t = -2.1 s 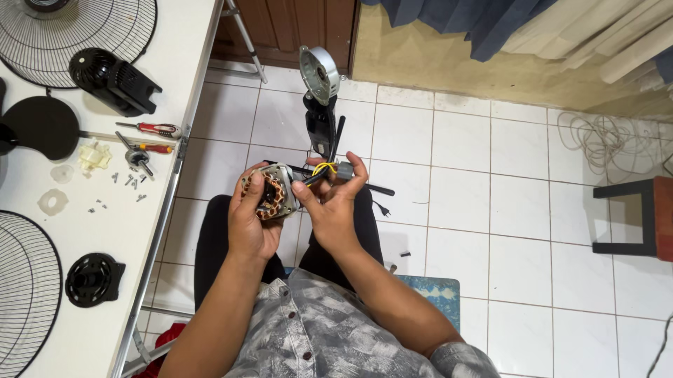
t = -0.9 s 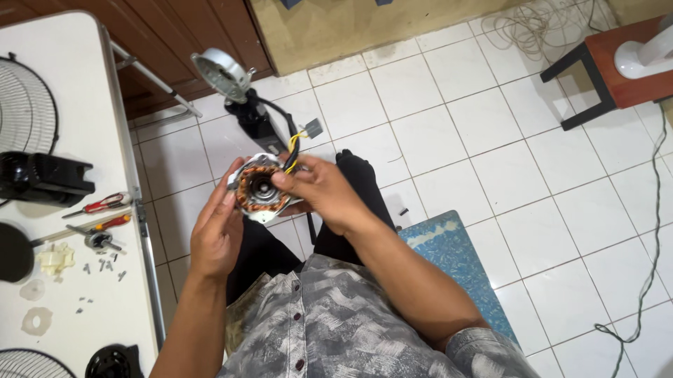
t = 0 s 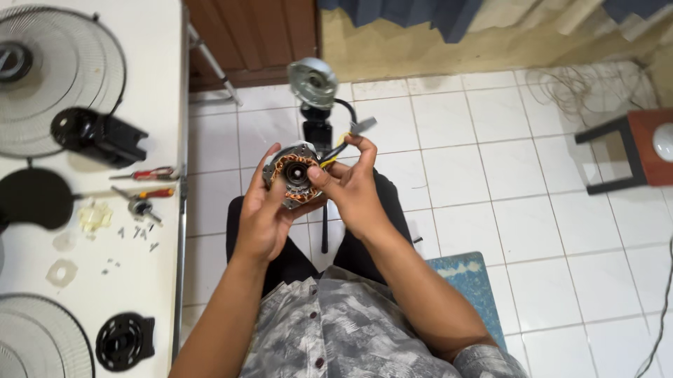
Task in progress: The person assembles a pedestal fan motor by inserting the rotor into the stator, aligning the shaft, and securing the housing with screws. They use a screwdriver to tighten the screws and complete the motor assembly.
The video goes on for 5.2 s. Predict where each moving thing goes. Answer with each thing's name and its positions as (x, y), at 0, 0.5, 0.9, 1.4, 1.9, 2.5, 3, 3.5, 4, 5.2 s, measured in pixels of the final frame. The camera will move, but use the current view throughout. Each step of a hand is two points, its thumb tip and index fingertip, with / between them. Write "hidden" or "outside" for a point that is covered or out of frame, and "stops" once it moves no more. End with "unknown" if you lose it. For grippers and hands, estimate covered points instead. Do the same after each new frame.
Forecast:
motor stator with copper windings: (296, 175) (262, 189) (266, 193) (246, 187) (232, 191) (233, 196) (236, 197) (239, 185) (236, 181) (260, 192)
metal rotor with shaft: (140, 207) (140, 207) (140, 207) (140, 207) (140, 207) (140, 207) (140, 207) (137, 196) (146, 194) (189, 171)
left hand: (277, 178)/(279, 148) (245, 189)/(250, 167) (248, 192)/(254, 171) (228, 186)/(232, 164) (211, 191)/(214, 169) (214, 197)/(217, 175) (218, 200)/(218, 179) (142, 199)/(129, 206) (154, 182)/(152, 206) (174, 173)/(180, 163)
right hand: (313, 167)/(345, 137) (281, 196)/(312, 176) (286, 193)/(314, 177) (302, 178)/(318, 166) (294, 175)/(302, 166) (256, 206)/(275, 180) (250, 202)/(275, 169) (248, 190)/(280, 158) (245, 187)/(265, 153) (270, 196)/(275, 169)

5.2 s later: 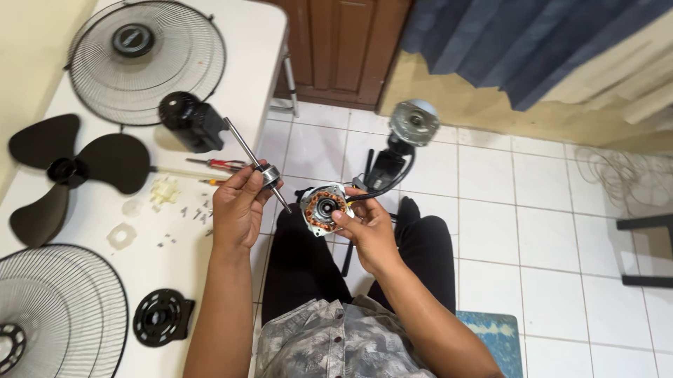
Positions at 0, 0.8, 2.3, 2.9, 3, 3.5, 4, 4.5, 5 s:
motor stator with copper windings: (326, 208) (371, 213) stops
metal rotor with shaft: (268, 175) (338, 188) (370, 209) (380, 216) (380, 218) (377, 218) (372, 214) stops
left hand: (256, 174)/(261, 166) (324, 190)/(318, 173) (365, 225)/(358, 200) (376, 229)/(374, 206) (376, 230)/(376, 206) (375, 236)/(371, 205) (380, 240)/(363, 187) (384, 238)/(378, 192) (386, 231)/(373, 193)
right hand: (336, 214)/(343, 189) (382, 220)/(389, 198) (378, 219)/(383, 201) (378, 222)/(380, 203) (379, 221)/(381, 203) (379, 222)/(382, 203) (381, 218)/(383, 202) stops

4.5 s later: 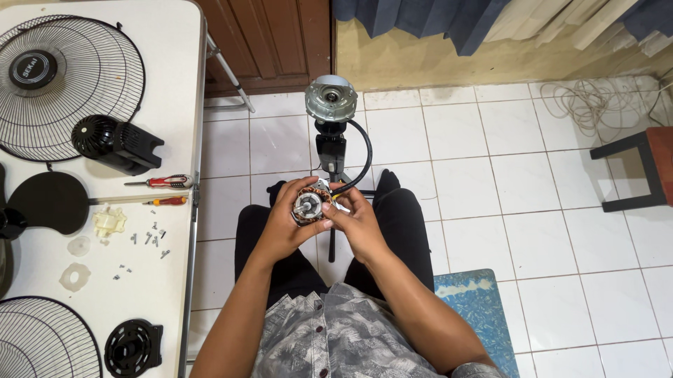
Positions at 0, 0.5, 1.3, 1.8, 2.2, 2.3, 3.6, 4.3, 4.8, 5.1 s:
left hand: (331, 226)/(316, 180) (331, 219)/(313, 181) (334, 224)/(317, 183) (332, 218)/(311, 182) (335, 221)/(313, 187) (330, 218)/(310, 183) (329, 233)/(300, 192) (328, 226)/(310, 183) (323, 220)/(305, 181) (315, 220)/(299, 180)
right hand: (326, 206)/(329, 187) (328, 203)/(329, 189) (309, 214)/(307, 201) (318, 221)/(313, 210) (314, 215)/(311, 203) (323, 225)/(323, 190) (322, 219)/(332, 186) (332, 205)/(331, 183) (341, 198)/(332, 180) (336, 210)/(334, 179)

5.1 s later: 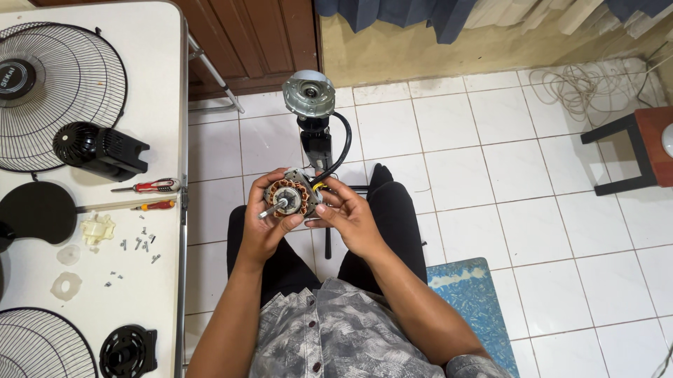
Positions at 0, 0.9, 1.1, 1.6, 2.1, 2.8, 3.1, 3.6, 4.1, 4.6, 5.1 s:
motor stator with copper windings: (291, 196) (301, 195) (302, 195) (304, 195) (304, 195) (305, 199) (305, 201) (301, 204) (299, 209) (292, 208) (275, 209)
metal rotor with shaft: (286, 201) (301, 195) (302, 195) (304, 196) (304, 197) (305, 204) (306, 207) (301, 209) (300, 214) (292, 214) (277, 213)
left hand: (300, 217)/(282, 177) (290, 208)/(295, 171) (289, 202)/(294, 168) (293, 205)/(281, 161) (293, 207)/(294, 171) (309, 223)/(293, 176) (328, 219)/(296, 177) (325, 219)/(291, 183) (324, 223)/(292, 188) (312, 224)/(285, 187) (290, 229)/(268, 189)
right hand: (321, 206)/(320, 175) (327, 191)/(323, 174) (327, 192)/(323, 173) (327, 191)/(324, 174) (328, 192)/(325, 173) (330, 198)/(328, 180) (333, 200)/(329, 181) (327, 202)/(323, 186) (326, 208)/(332, 186) (317, 208)/(321, 191) (299, 208)/(299, 190)

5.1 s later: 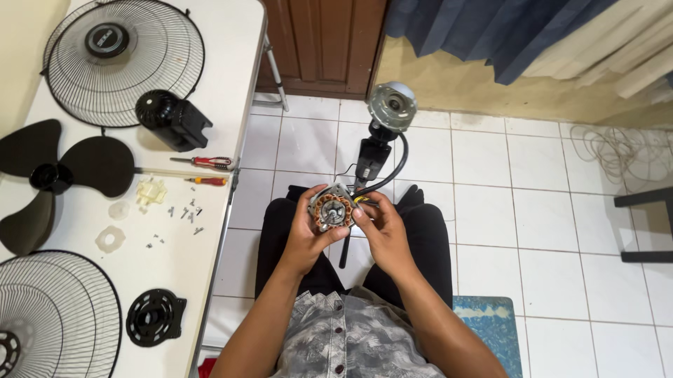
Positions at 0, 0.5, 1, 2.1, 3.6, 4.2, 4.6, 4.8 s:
motor stator with copper windings: (332, 208) (323, 207) (317, 209) (300, 210) (308, 211) (328, 211) stops
metal rotor with shaft: (333, 212) (323, 210) (318, 215) (300, 214) (308, 213) (327, 212) stops
left hand: (346, 229)/(328, 188) (333, 231)/(315, 182) (328, 231)/(308, 188) (310, 236)/(276, 199) (320, 238)/(286, 194) (303, 231)/(313, 188) (302, 220)/(314, 188) (305, 214)/(318, 187)
right hand: (356, 211)/(357, 195) (332, 213)/(338, 183) (327, 215)/(330, 189) (314, 215)/(316, 188) (319, 212)/(320, 188) (339, 212)/(340, 191) stops

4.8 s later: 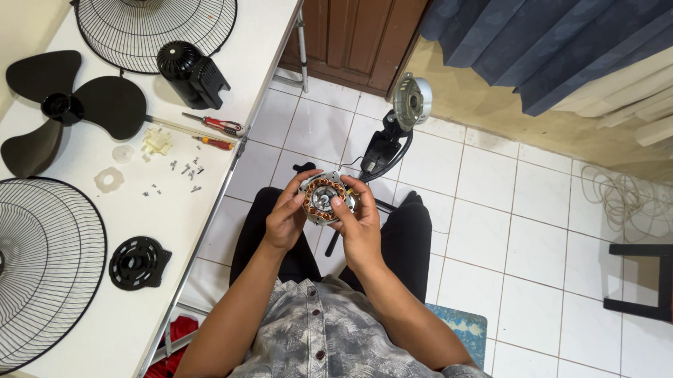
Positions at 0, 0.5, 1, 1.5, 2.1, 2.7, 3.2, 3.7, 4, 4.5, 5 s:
left hand: (301, 195)/(319, 172) (302, 198)/(318, 174) (304, 196)/(319, 176) (308, 195)/(321, 175) (310, 194)/(324, 175) (311, 192)/(325, 174) stops

